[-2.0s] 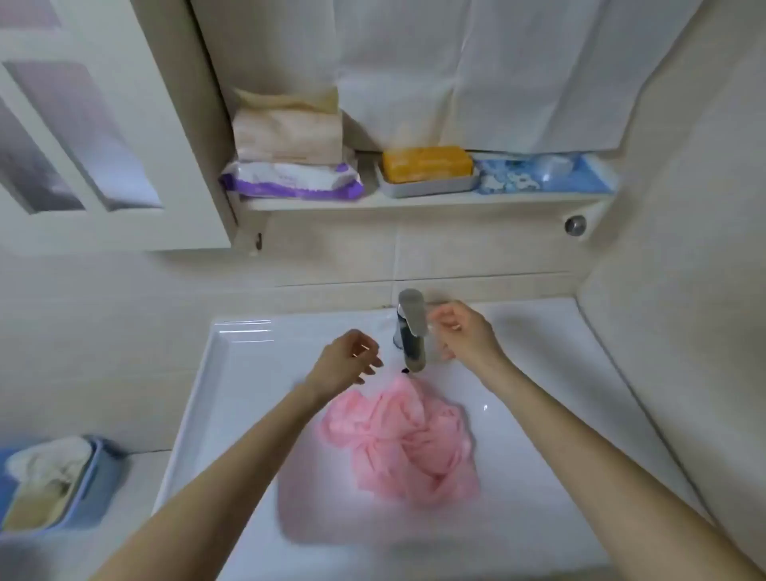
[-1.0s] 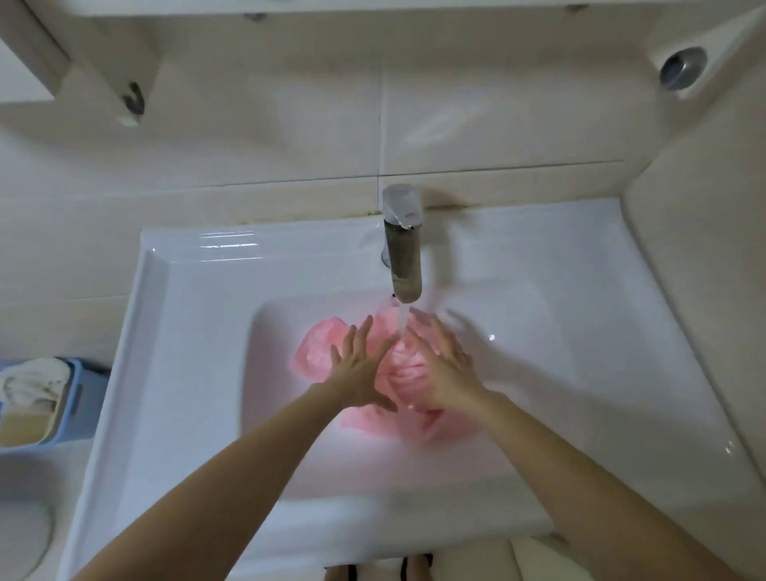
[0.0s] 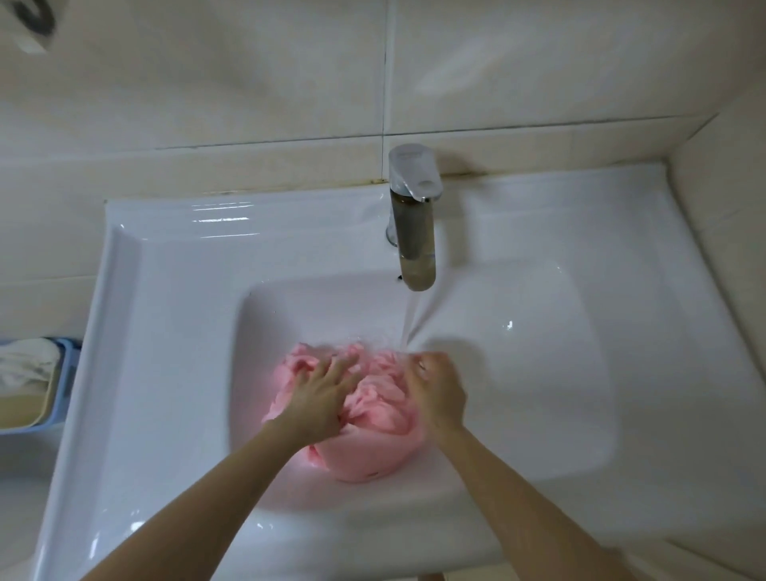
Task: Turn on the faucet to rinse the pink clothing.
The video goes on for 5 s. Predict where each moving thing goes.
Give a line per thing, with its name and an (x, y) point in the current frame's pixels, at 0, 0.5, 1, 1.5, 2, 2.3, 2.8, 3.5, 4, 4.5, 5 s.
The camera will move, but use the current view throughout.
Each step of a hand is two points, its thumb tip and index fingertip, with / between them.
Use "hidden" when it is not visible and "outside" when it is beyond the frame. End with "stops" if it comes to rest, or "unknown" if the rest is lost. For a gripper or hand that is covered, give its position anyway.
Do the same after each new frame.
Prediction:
pink clothing: (359, 413) (358, 414) (369, 399) (411, 380) outside outside outside (394, 379) (391, 389) (421, 382) (420, 384)
orange soap bar: outside outside outside outside outside outside (338, 167) (180, 281) stops
gray soap dish: outside outside outside outside outside outside (381, 215) (192, 292) stops
left hand: (352, 429)/(364, 372) (388, 433)/(374, 371) (369, 405)/(351, 365) (385, 359)/(376, 334) outside outside (377, 297)/(232, 163) (300, 332)/(269, 292) (408, 446)/(376, 360) (392, 399)/(374, 354) (398, 405)/(373, 357)
right hand: (400, 362)/(406, 357) (412, 388)/(406, 375) (380, 418)/(386, 376) (462, 367)/(462, 339) (496, 164)/(478, 146) outside (508, 174)/(504, 164) (386, 423)/(392, 340) (379, 388)/(392, 395) (388, 185)/(406, 170) (454, 169)/(459, 153)

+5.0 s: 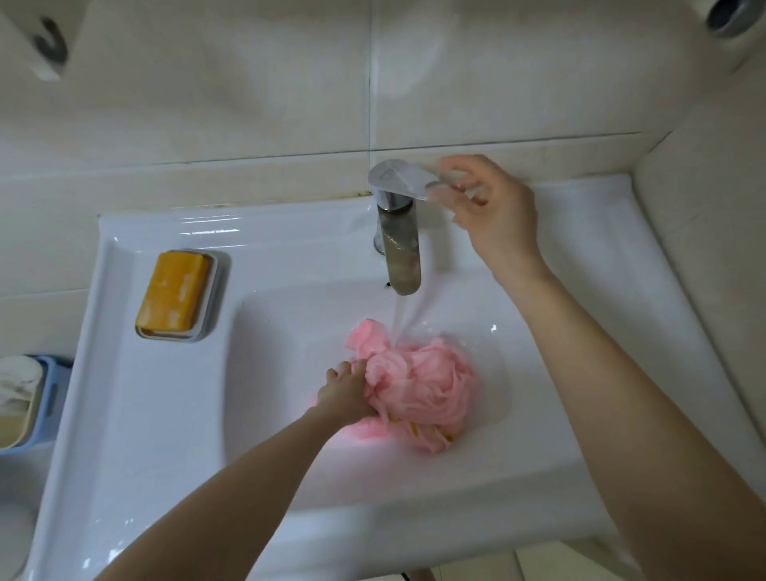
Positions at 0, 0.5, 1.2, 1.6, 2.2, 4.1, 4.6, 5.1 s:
pink clothing: (409, 387) (390, 381) (389, 377) (388, 376) (390, 374) (362, 427) (356, 434) (336, 446)
left hand: (389, 409)/(363, 363) (394, 431)/(386, 345) (386, 395)/(371, 368) (377, 366)/(381, 361) (398, 427)/(374, 374) (349, 438)/(345, 400) (370, 436)/(367, 434) (352, 403)/(344, 419)
right hand: (435, 181)/(439, 167) (390, 430)/(398, 363) (398, 380)/(399, 365) (410, 340)/(407, 353) (400, 354)/(404, 326) (363, 396)/(359, 399) (362, 392)/(373, 383) (343, 384)/(333, 399)

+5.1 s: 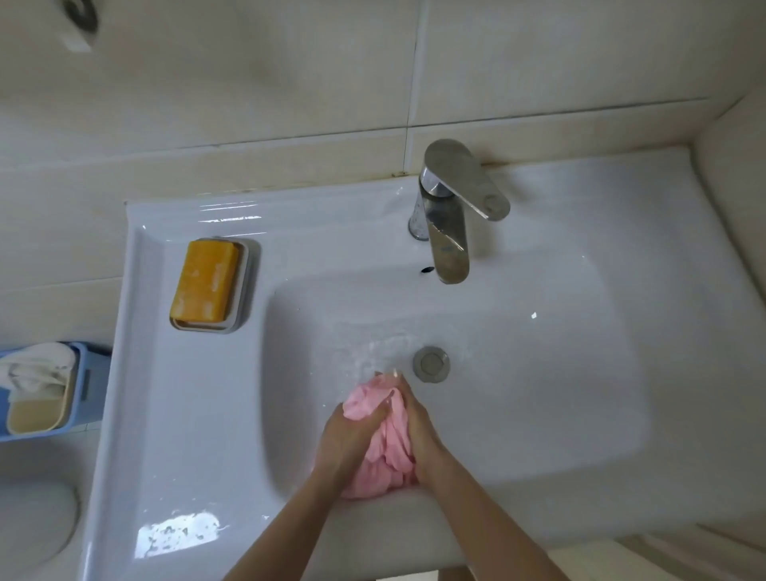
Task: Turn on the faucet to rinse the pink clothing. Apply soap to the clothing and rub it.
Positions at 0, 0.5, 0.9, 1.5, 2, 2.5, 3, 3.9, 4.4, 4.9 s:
pink clothing: (378, 438) (372, 446) (375, 448) (375, 449) (379, 461) (369, 457) (365, 449) (226, 430) (231, 424) (229, 423)
orange soap bar: (206, 280) (206, 280) (206, 280) (206, 280) (206, 280) (206, 280) (206, 280) (212, 278) (300, 243) (370, 235)
gray soap dish: (217, 291) (217, 291) (217, 291) (217, 291) (217, 291) (217, 291) (217, 291) (221, 288) (303, 254) (359, 243)
left hand: (391, 395)/(382, 410) (351, 396)/(361, 411) (350, 396)/(347, 409) (381, 390)/(380, 402) (371, 417)/(372, 420) (350, 401)/(362, 424) (350, 401)/(358, 428) (233, 432)/(177, 407) (229, 432)/(168, 412) (228, 432)/(170, 414)
right hand: (381, 374)/(369, 389) (369, 388)/(372, 407) (384, 400)/(376, 415) (384, 391)/(377, 420) (378, 401)/(381, 424) (373, 400)/(369, 417) (380, 403)/(370, 418) (234, 290)/(263, 288) (301, 274)/(325, 276) (356, 266)/(350, 273)

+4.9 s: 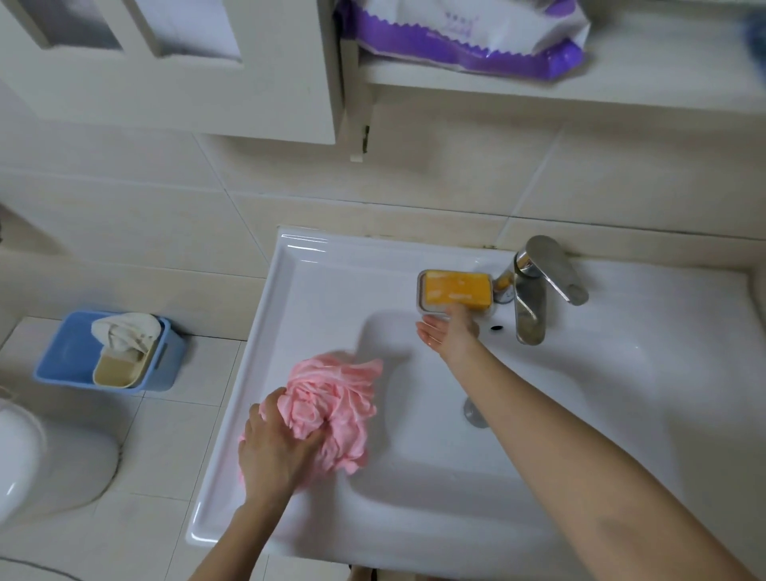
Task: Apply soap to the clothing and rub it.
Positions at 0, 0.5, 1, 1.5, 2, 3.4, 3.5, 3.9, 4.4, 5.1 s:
pink clothing: (326, 413) (323, 395) (285, 344) (290, 334) (301, 346) (305, 327) (302, 335) (294, 347) (299, 349) (292, 348)
orange soap bar: (457, 290) (446, 289) (444, 288) (442, 266) (287, 323) (350, 268) (365, 265) (321, 320) (316, 275) (318, 265)
left hand: (326, 420)/(283, 394) (319, 393)/(272, 388) (250, 328)/(255, 331) (326, 386)/(303, 355) (308, 411)/(318, 380) (286, 380)/(273, 351) (257, 365)/(258, 347) (284, 373)/(242, 353) (296, 401)/(277, 377) (297, 419)/(262, 374)
right hand: (443, 312)/(435, 317) (456, 299)/(454, 270) (441, 302)/(444, 268) (443, 272)/(431, 247) (292, 330)/(279, 304) (343, 271)/(338, 249) (361, 274)/(358, 252) (327, 333)/(319, 300) (313, 288)/(297, 260) (305, 281)/(298, 252)

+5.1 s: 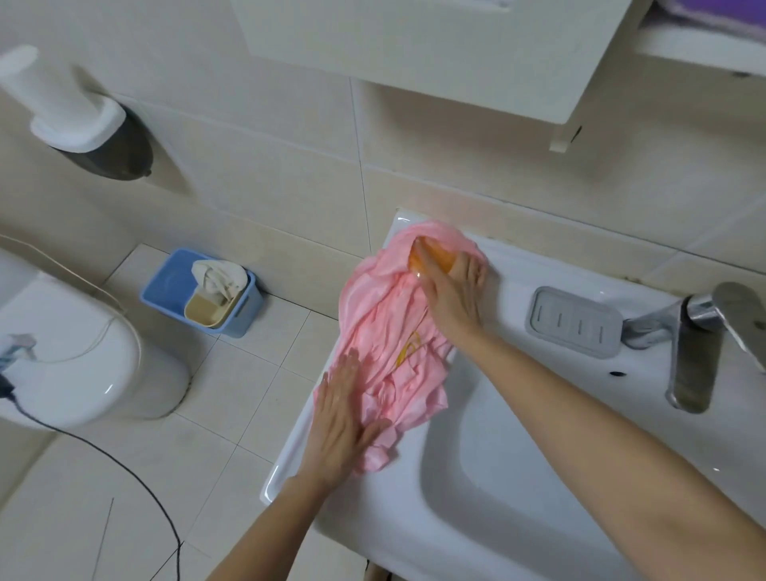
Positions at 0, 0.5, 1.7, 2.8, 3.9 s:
pink clothing: (395, 338) (398, 339) (407, 345) (407, 324) (399, 346)
orange soap bar: (433, 258) (396, 290) (465, 334) (368, 365) (440, 278)
left hand: (386, 412)/(359, 356) (393, 413)/(345, 361) (348, 293)/(327, 298) (371, 403)/(371, 377) (388, 343)/(368, 322)
right hand: (420, 271)/(419, 239) (399, 311)/(381, 283) (453, 355)/(446, 342) (376, 368)/(354, 346) (434, 282)/(432, 253)

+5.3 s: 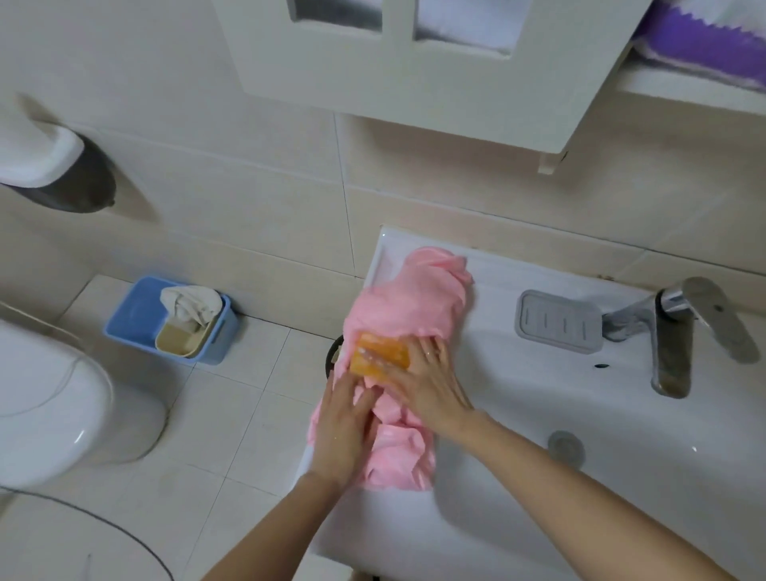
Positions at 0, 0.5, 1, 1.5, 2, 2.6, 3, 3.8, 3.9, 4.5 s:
orange soap bar: (381, 356) (372, 360) (407, 288) (380, 404) (464, 389) (455, 389) (373, 361) (380, 406) (368, 424) hidden
left hand: (379, 405)/(385, 387) (394, 452)/(371, 405) (367, 443)/(365, 414) (338, 394)/(322, 385) (404, 356)/(402, 324) (364, 332)/(348, 307) (381, 411)/(370, 393) (379, 472)/(373, 405) (375, 454)/(371, 404) (390, 300)/(400, 309)
right hand: (383, 377)/(361, 351) (371, 378)/(358, 345) (408, 303)/(395, 276) (387, 417)/(377, 385) (477, 379)/(444, 374) (445, 385)/(462, 361) (375, 388)/(355, 356) (379, 427)/(367, 399) (372, 444)/(348, 419) (418, 399)/(407, 386)

